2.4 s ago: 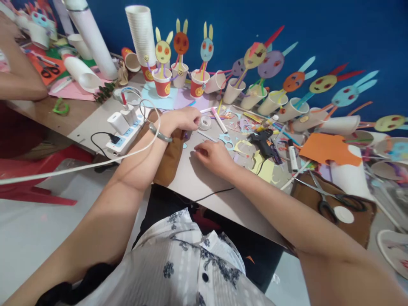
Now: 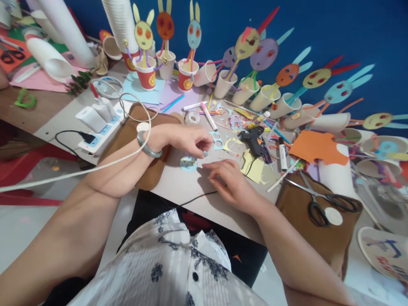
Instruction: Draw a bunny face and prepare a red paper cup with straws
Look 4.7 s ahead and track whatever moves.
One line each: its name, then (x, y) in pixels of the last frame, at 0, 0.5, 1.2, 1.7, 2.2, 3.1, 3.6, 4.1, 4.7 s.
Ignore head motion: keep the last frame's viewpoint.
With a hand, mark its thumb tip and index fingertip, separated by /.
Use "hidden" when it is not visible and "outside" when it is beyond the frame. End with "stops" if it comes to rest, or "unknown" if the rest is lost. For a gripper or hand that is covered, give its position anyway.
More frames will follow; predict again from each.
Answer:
small light blue paper circle: (205, 154) (210, 163) (213, 162) (216, 166) hidden hidden (243, 158) (241, 155) (232, 147)
small light blue paper circle: (200, 163) (215, 174) (217, 171) (219, 172) (217, 170) (233, 162) (247, 166) (248, 165) (244, 155)
left hand: (200, 156)/(201, 155) (204, 164)/(207, 165) (207, 163)/(217, 164) (212, 167)/(220, 166) (207, 163)/(206, 166) (220, 153)/(219, 156) (230, 163)/(231, 166) (232, 158)/(232, 161) (228, 146)/(228, 143)
right hand: (212, 178)/(209, 181) (220, 172)/(216, 175) (219, 168)/(220, 169) (218, 167)/(221, 173) (220, 170)/(221, 169) (234, 165)/(232, 167) (240, 174)/(236, 173) (246, 170)/(247, 173) (247, 156)/(245, 158)

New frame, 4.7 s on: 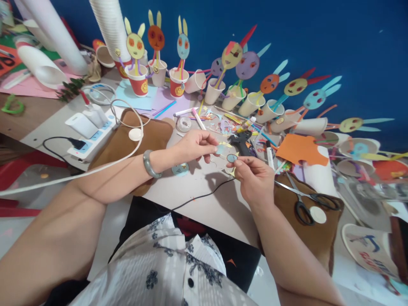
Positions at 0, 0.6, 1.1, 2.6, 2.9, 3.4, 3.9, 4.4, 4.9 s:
small light blue paper circle: (221, 150) (220, 154) (218, 156) (203, 171) stops
small light blue paper circle: (231, 158) (230, 157) (226, 161) (211, 173) (211, 173) (212, 173) (208, 174) stops
left hand: (217, 149)/(217, 147) (218, 155)/(220, 151) (216, 155)/(217, 152) (205, 152)/(206, 152) (206, 187)/(207, 189) (205, 224)/(211, 193) (206, 224)/(210, 194) (206, 224)/(209, 193) (208, 227)/(210, 190)
right hand: (234, 159)/(233, 160) (232, 158)/(232, 160) (230, 164)/(228, 162) (220, 175)/(213, 177) (220, 175)/(214, 178) (220, 177)/(211, 178) (221, 179)/(213, 181) (218, 177)/(212, 179) (207, 138)/(210, 135)

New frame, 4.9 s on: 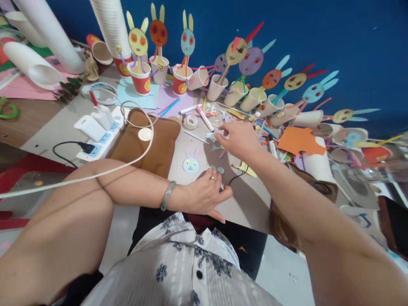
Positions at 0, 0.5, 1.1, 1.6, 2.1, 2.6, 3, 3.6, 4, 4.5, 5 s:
white marker with pink cap: (205, 119) (207, 116) (269, 171) (278, 224) (260, 222) (262, 223) (266, 223) (259, 216) (266, 222) (308, 211) (246, 180)
left hand: (225, 222)/(223, 186) (224, 219)/(227, 184) (222, 215)/(227, 183) (236, 225)/(230, 196) (242, 224)/(238, 217) (246, 225)/(240, 218) (251, 226)/(244, 220) (249, 225)/(241, 221) (253, 233)/(245, 225) (219, 217)/(223, 219) (220, 199)/(220, 190)
right hand: (216, 135)/(218, 133) (212, 125)/(215, 129) (257, 185)/(256, 187) (290, 225)/(292, 223) unknown

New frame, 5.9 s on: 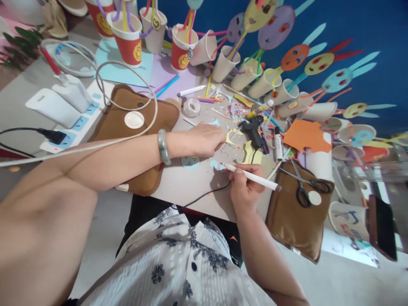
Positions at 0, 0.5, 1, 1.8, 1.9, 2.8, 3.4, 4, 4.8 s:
white marker with pink cap: (245, 177) (242, 175) (246, 179) (238, 174) stops

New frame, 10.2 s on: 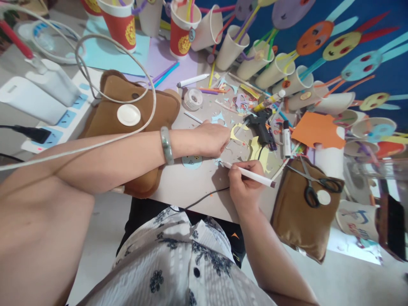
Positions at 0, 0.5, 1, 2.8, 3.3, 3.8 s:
white marker with pink cap: (248, 174) (248, 174) (247, 173) (270, 187) (269, 183) (267, 183)
small light blue paper circle: (217, 162) (217, 162) (217, 162) (235, 168) (232, 169) hidden
left hand: (212, 150)/(216, 154) (211, 150)/(216, 154) (212, 151)/(217, 154) (229, 162)/(226, 166) (225, 163)/(218, 166) (227, 161)/(219, 165)
right hand: (233, 165)/(235, 169) (233, 166)/(235, 170) (232, 164)/(233, 167) (254, 175)/(256, 177) (255, 175)/(259, 172) (253, 177)/(258, 172)

